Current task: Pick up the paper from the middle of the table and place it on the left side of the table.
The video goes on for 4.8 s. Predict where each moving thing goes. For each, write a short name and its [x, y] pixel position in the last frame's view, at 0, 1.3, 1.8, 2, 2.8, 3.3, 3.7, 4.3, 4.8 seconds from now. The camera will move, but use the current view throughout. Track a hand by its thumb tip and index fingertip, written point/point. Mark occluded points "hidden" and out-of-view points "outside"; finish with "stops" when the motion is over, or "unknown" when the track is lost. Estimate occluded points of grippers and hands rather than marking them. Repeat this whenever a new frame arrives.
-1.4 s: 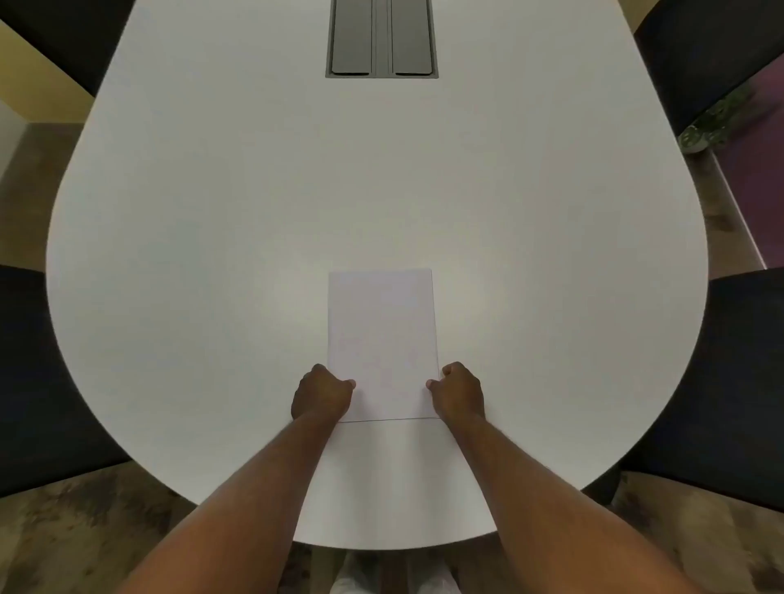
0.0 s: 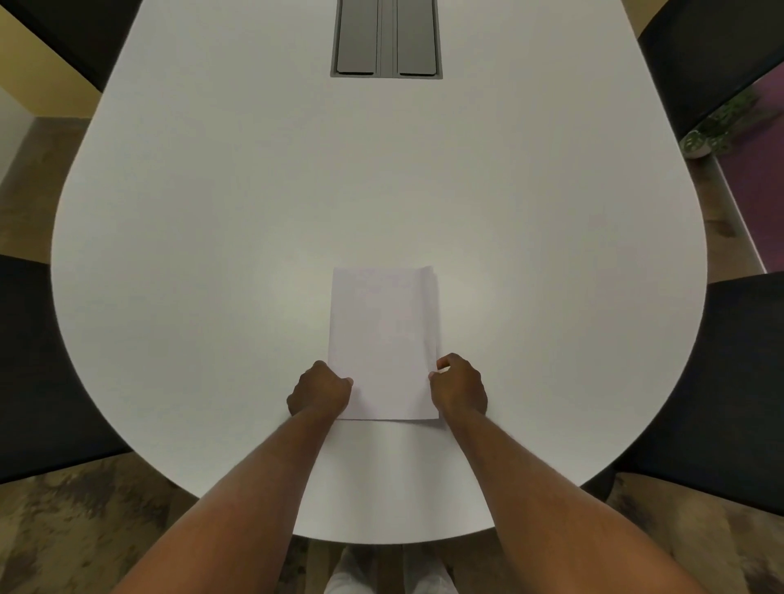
white paper sheet: [382, 343] [258, 194] outside outside hidden outside outside outside outside
left hand: [346, 380]/[324, 373] [164, 271]/[174, 266] outside outside unknown
right hand: [438, 376]/[436, 371] [383, 237]/[378, 233] [193, 150]/[184, 152] [38, 134]/[19, 139] outside outside outside outside outside

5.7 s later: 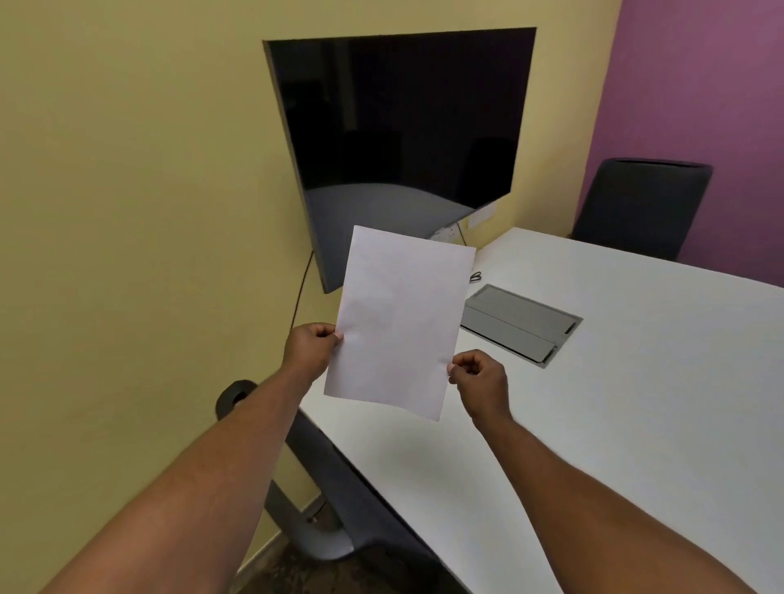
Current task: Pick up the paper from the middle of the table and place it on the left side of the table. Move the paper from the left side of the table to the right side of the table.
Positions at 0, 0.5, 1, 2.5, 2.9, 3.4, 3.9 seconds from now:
white paper sheet: [398, 321] [410, 332] [427, 366] [423, 397] stops
left hand: [341, 334]/[344, 336] [377, 332]/[377, 332] [399, 365]/[396, 365] [413, 390]/[414, 371] [418, 378]/[427, 354] [450, 372]/[462, 340] [527, 429]/[543, 381]
right hand: [453, 373]/[453, 370] [443, 380]/[442, 375] [452, 407]/[453, 401] [450, 421]/[477, 406] [453, 404]/[487, 389] [491, 402]/[539, 388] [596, 481]/[675, 479]

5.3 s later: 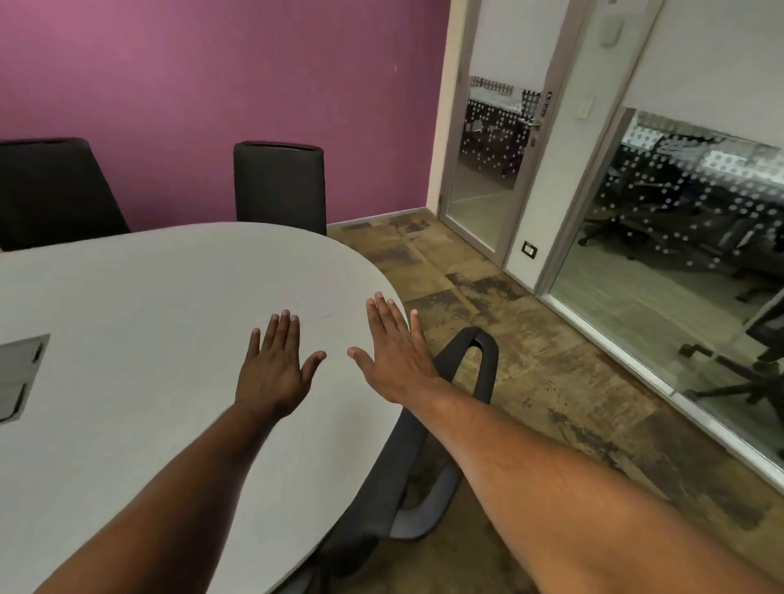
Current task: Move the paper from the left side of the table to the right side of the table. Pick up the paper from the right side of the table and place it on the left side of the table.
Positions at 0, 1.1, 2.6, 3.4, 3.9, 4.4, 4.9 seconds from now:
left hand: [318, 351]/[289, 320] [422, 253]/[385, 246] [330, 270]/[311, 283] [321, 303]/[320, 320] [315, 298]/[321, 302] [322, 297]/[318, 311] [320, 296]/[317, 310]
right hand: [353, 346]/[372, 301] [454, 244]/[449, 218] [320, 247]/[301, 239] [313, 277]/[302, 277] stops

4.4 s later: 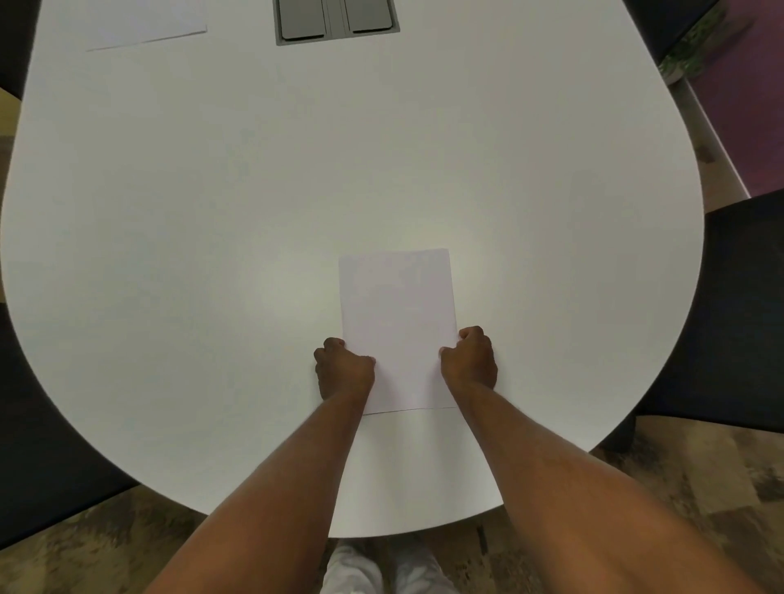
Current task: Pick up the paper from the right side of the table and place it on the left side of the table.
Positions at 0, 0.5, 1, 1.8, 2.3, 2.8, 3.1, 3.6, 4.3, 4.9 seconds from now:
white paper sheet: [399, 329] [401, 329] [399, 330] [408, 330] [350, 321] [167, 356] outside outside [28, 286] [144, 294]
left hand: [367, 360]/[341, 348] [373, 358]/[345, 347] [375, 340]/[354, 345] [354, 332]/[355, 327] [271, 324]/[268, 321] [48, 351]/[28, 362] outside outside outside [112, 268]/[113, 265]
right hand: [449, 351]/[463, 337] [438, 349]/[461, 334] [444, 350]/[464, 329] [465, 324]/[485, 303] [417, 311]/[421, 314] [280, 340]/[281, 344] [85, 410]/[85, 418] outside [97, 308]/[104, 314] [188, 322]/[187, 327]

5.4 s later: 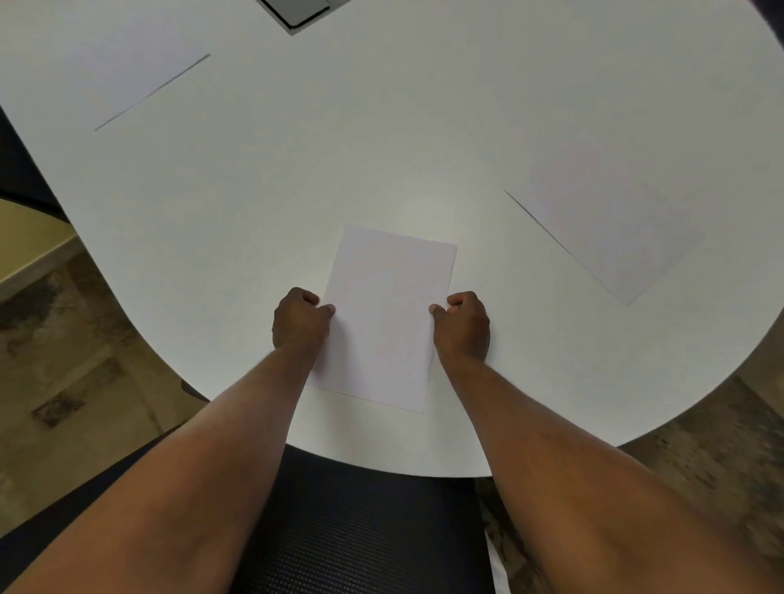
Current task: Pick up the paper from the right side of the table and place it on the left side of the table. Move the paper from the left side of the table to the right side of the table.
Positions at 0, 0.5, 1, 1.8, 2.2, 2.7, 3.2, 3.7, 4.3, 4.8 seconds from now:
left hand: [330, 307]/[315, 303] [333, 307]/[313, 304] [340, 325]/[318, 316] [522, 395]/[486, 316] [714, 397]/[660, 321] [779, 304]/[716, 245] [699, 235]/[637, 207] [645, 235]/[587, 236] [614, 229]/[569, 250] [611, 225]/[574, 250]
right hand: [437, 308]/[451, 305] [450, 311]/[460, 312] [477, 349]/[502, 319] [621, 395]/[672, 326] [768, 387]/outside outside outside [682, 212]/[667, 171] [666, 228]/[646, 191] [669, 227]/[645, 189]

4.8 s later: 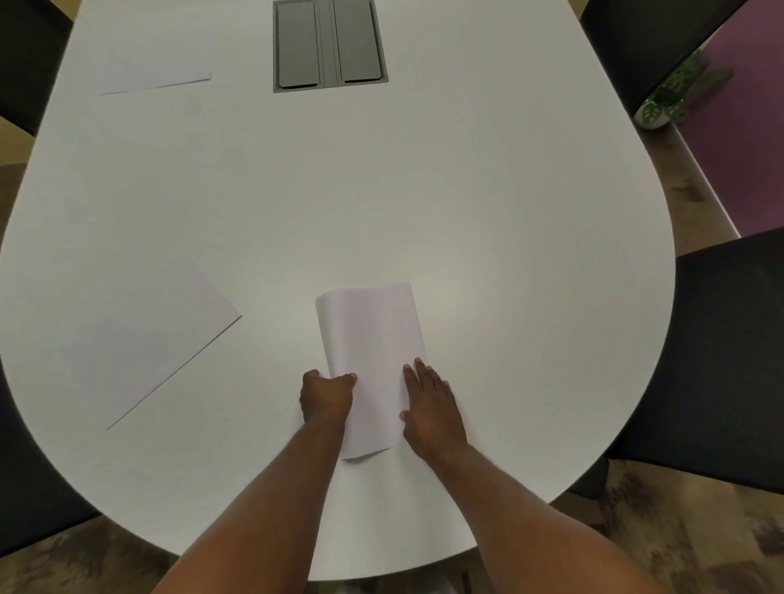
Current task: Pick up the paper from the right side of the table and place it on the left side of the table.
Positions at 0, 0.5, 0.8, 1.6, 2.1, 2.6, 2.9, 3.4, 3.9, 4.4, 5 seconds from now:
white paper sheet: [374, 367] [368, 368] [369, 369] [350, 346] [331, 316] [489, 306] [631, 313] [726, 289] [670, 245] [581, 271] [541, 293]
left hand: [351, 376]/[323, 377] [337, 365]/[321, 373] [323, 370]/[318, 376] [300, 351]/[303, 350] [253, 341]/[249, 334] [434, 356]/[428, 360] [610, 375]/[594, 388] [730, 356]/[711, 374] [672, 292]/[656, 302] [590, 313]/[578, 324] [543, 325]/[546, 337]
right hand: [407, 409]/[411, 364] [406, 408]/[411, 361] [406, 407]/[414, 359] [407, 365]/[424, 327] [398, 337]/[399, 339] [595, 321]/[594, 323] outside/[781, 314] outside [772, 195]/[768, 183] [639, 218]/[628, 210] [574, 251]/[564, 246]

